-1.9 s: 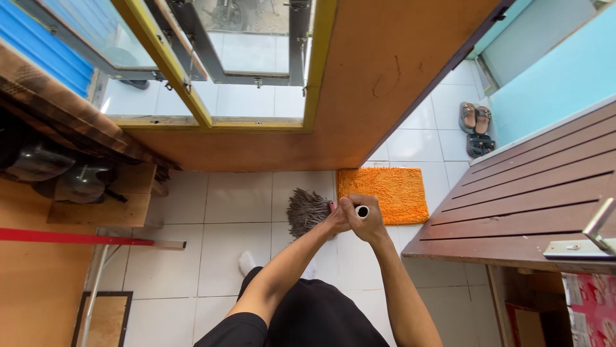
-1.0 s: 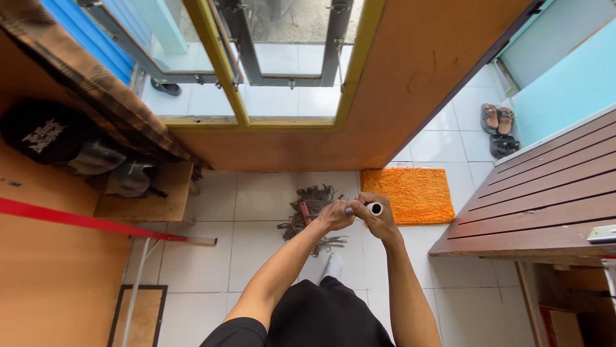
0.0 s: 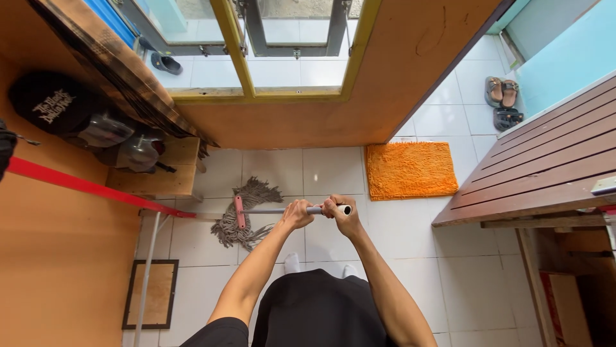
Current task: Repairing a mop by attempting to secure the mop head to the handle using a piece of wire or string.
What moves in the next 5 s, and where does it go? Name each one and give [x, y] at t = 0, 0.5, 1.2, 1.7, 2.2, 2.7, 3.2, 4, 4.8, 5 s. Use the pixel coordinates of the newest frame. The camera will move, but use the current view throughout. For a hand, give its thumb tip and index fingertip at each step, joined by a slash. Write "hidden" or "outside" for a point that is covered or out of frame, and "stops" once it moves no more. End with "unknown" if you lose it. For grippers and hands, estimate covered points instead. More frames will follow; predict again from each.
grey string mop with pink clamp: [241, 211] [333, 221] [395, 225] [338, 238] [242, 264] [196, 276] [254, 285] [424, 252] [391, 280] [352, 294]
left hand: [310, 210]/[312, 214] [384, 218]/[388, 221] [429, 229]/[421, 226] [385, 231]/[387, 231] [309, 244]/[311, 240] [263, 261]/[267, 262] [315, 268]/[318, 269] [434, 257]/[441, 260] [436, 283]/[435, 282] [410, 288]/[413, 288]
right hand: [327, 199]/[334, 213] [403, 209]/[414, 225] [436, 226]/[449, 237] [400, 230]/[409, 242] [317, 243]/[329, 255] [266, 262]/[277, 272] [321, 277]/[333, 290] [434, 283]/[444, 292] [470, 298]/[472, 310] [448, 306]/[448, 317]

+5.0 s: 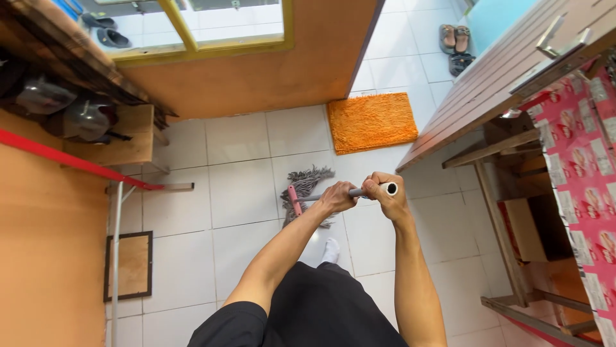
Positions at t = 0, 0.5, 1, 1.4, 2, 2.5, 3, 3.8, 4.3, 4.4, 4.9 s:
grey string mop with pink clamp: [295, 200] [210, 238] [142, 276] [163, 275] [279, 266] [350, 237] [332, 263] [182, 336] outside outside outside
left hand: [354, 196]/[357, 197] [286, 217]/[288, 217] [231, 248]/[234, 245] [239, 251]/[247, 250] [325, 250]/[332, 251] [379, 245]/[376, 248] [374, 259]/[375, 258] [265, 295]/[264, 300] [214, 316]/[215, 318] [212, 321]/[214, 321] [258, 321]/[258, 325]
right hand: [367, 182]/[371, 195] [289, 205]/[300, 218] [228, 236]/[238, 248] [232, 248]/[250, 259] [324, 258]/[339, 272] [353, 266]/[369, 275] [376, 279]/[387, 289] [257, 323]/[273, 331] [204, 334]/[219, 346] [201, 343]/outside outside

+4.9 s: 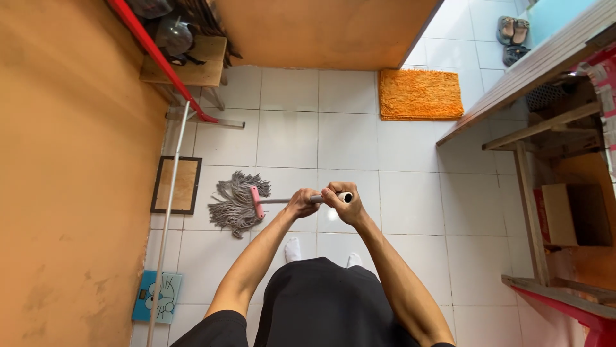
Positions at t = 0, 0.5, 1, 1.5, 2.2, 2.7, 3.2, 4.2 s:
grey string mop with pink clamp: [257, 201] [351, 211] [400, 205] [392, 208] [277, 247] [220, 274] [215, 277] [337, 284]
left hand: [314, 200]/[313, 204] [388, 212]/[389, 212] [435, 214]/[426, 215] [424, 217]/[423, 215] [342, 234]/[335, 238] [289, 246]/[284, 252] [288, 253]/[284, 258] [385, 269]/[381, 272]
right hand: [323, 189]/[336, 204] [405, 199]/[422, 216] [433, 198]/[448, 212] [444, 208]/[449, 220] [352, 232]/[360, 245] [290, 247]/[304, 258] [292, 259]/[304, 272] [404, 286]/[422, 304]

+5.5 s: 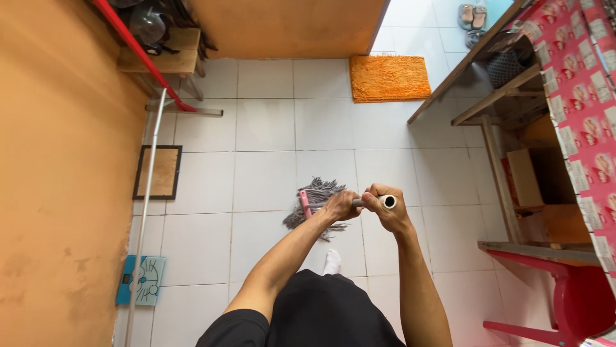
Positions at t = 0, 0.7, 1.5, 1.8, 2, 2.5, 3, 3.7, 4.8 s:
grey string mop with pink clamp: [305, 204] [177, 234] [256, 254] [321, 249] [360, 242] [361, 242] [269, 275] [165, 311] [341, 327]
left hand: [356, 207]/[353, 211] [254, 222]/[255, 226] [313, 239]/[313, 243] [364, 241]/[367, 236] [398, 240]/[395, 237] [393, 244]/[391, 244] [334, 254]/[331, 257] [249, 281]/[251, 283] [382, 308]/[381, 305]
right hand: [364, 194]/[373, 208] [259, 211]/[268, 223] [316, 238]/[330, 253] [370, 240]/[384, 258] [390, 239]/[410, 256] [398, 249]/[408, 258] [339, 260]/[347, 270] [245, 292]/[258, 302] [392, 340]/outside

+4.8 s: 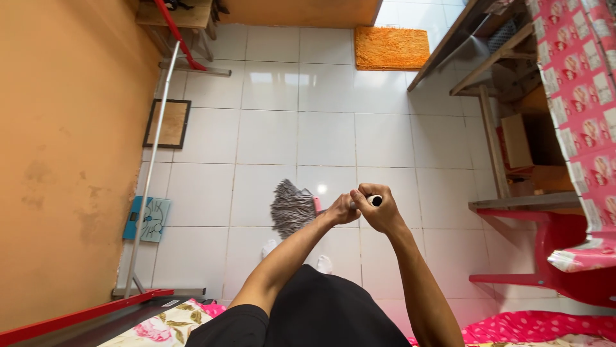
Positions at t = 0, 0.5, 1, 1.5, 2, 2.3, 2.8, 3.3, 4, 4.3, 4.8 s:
grey string mop with pink clamp: [315, 206] [363, 205] [319, 214] [243, 237] [169, 262] [167, 266] [215, 274] [309, 274] [370, 263] [333, 265] [223, 283]
left hand: [356, 208]/[356, 206] [397, 216]/[392, 215] [375, 218]/[372, 220] [309, 223]/[310, 228] [257, 244]/[258, 245] [251, 251]/[251, 253] [281, 259]/[291, 262] [359, 268]/[358, 268] [404, 275]/[399, 278] [379, 279]/[373, 282] [306, 272]/[304, 272]
right hand: [353, 191]/[369, 206] [387, 204]/[399, 217] [382, 207]/[392, 221] [308, 217]/[317, 229] [258, 238]/[268, 250] [251, 244]/[263, 258] [280, 264]/[293, 280] [363, 270]/[375, 290] [402, 284]/[412, 296] [384, 290]/[400, 302] [304, 285]/[316, 296]

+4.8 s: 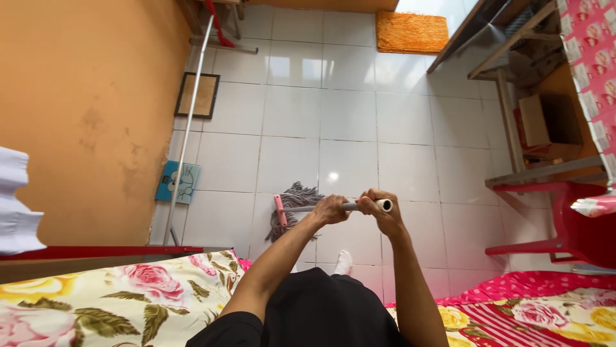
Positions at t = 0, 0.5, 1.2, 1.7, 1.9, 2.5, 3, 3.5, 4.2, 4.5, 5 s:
grey string mop with pink clamp: [281, 210] [232, 219] [282, 218] [376, 215] [391, 206] [368, 191] [256, 193] [232, 190] [304, 195] [360, 186] [394, 176]
left hand: [349, 210]/[347, 212] [295, 209]/[298, 210] [332, 217]/[338, 220] [413, 220]/[409, 218] [421, 218]/[413, 219] [410, 207]/[403, 210] [325, 197]/[322, 199] [294, 191]/[293, 197] [352, 191]/[355, 194] [399, 189]/[397, 188] [421, 188]/[413, 188]
right hand: [362, 197]/[372, 209] [306, 194]/[314, 206] [341, 202]/[353, 217] [408, 199]/[424, 213] [416, 197]/[427, 211] [428, 191]/[436, 204] [340, 177]/[345, 189] [305, 174]/[313, 187] [364, 169]/[377, 183] [409, 159]/[426, 174] [418, 160]/[427, 172]

